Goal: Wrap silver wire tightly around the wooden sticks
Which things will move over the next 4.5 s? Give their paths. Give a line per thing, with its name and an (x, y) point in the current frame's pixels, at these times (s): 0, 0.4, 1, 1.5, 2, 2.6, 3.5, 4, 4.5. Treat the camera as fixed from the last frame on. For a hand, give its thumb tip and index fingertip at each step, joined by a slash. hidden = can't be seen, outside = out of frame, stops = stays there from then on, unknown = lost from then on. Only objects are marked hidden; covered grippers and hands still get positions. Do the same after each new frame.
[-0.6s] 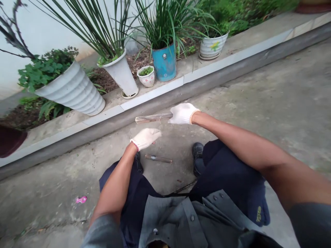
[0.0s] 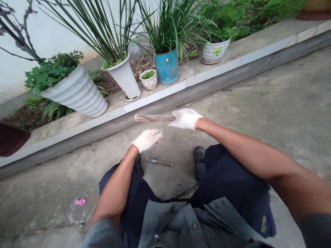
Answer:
bundle of wooden sticks: (162, 118) (162, 120) (155, 124) (158, 124) (156, 123) (161, 116) (163, 129) (156, 118) (159, 120)
thin silver wire: (161, 126) (161, 123) (154, 124) (157, 124) (154, 125) (158, 120) (158, 130) (151, 120) (154, 121)
left hand: (163, 135)/(164, 136) (165, 129)/(165, 130) (160, 125)/(157, 128) (159, 129)/(159, 130) (156, 126)/(153, 129) (156, 132)/(157, 135) (153, 136)/(151, 142) (146, 126)/(146, 127) (148, 126)/(143, 130)
right hand: (170, 126)/(175, 122) (169, 127)/(175, 125) (162, 134)/(169, 133) (167, 130)/(171, 127) (164, 132)/(170, 128) (166, 127)/(171, 126) (169, 131)/(172, 128) (161, 125)/(168, 123) (163, 127)/(170, 125)

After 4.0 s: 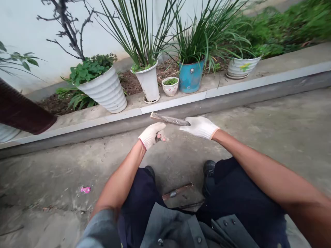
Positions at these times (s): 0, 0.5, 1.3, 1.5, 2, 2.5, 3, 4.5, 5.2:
bundle of wooden sticks: (176, 121) (177, 124) (176, 119) (175, 142) (185, 130) (177, 129) (186, 146) (174, 122) (188, 132)
thin silver wire: (172, 121) (175, 123) (173, 122) (175, 124) (178, 129) (175, 131) (177, 145) (172, 126) (179, 133)
left hand: (168, 126)/(166, 127) (169, 126)/(163, 130) (170, 130)/(169, 135) (170, 135)/(164, 139) (177, 138)/(172, 145) (174, 137)/(170, 144) (172, 140)/(167, 145) (170, 137)/(169, 142) (177, 139)/(172, 145)
right hand: (180, 128)/(187, 128) (181, 131)/(187, 130) (179, 130)/(184, 131) (186, 148)/(191, 146) (192, 135)/(192, 134) (182, 137)/(188, 138) (194, 151)/(192, 148) (178, 132)/(183, 133) (191, 136)/(191, 134)

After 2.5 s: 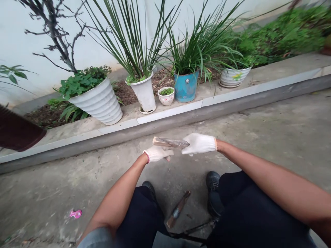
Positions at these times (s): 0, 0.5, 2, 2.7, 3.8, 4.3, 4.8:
bundle of wooden sticks: (177, 144) (188, 161) (174, 135) (188, 145) (191, 148) (178, 136) (180, 136)
thin silver wire: (175, 145) (178, 161) (171, 140) (179, 147) (181, 149) (176, 139) (177, 162)
left hand: (174, 153)/(171, 160) (173, 156)/(167, 161) (170, 153)/(169, 158) (178, 155)/(173, 161) (177, 148)/(170, 153) (177, 150)/(173, 157) (172, 153)/(169, 158)
right hand: (184, 152)/(189, 153) (197, 167)/(195, 163) (178, 147)/(184, 147) (192, 149)/(191, 146) (195, 155)/(194, 151) (183, 147)/(188, 146) unknown

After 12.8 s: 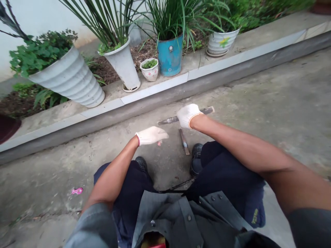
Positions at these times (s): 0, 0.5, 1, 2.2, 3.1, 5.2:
bundle of wooden sticks: hidden (160, 115) hidden (183, 132) (184, 132) hidden
thin silver wire: (167, 123) (158, 120) (163, 142) (168, 138) (168, 139) (169, 142)
left hand: (168, 137)/(163, 143) (162, 133)/(160, 140) (157, 139)/(152, 142) (161, 138)/(156, 143) (162, 138)/(155, 144) (163, 140)/(159, 144)

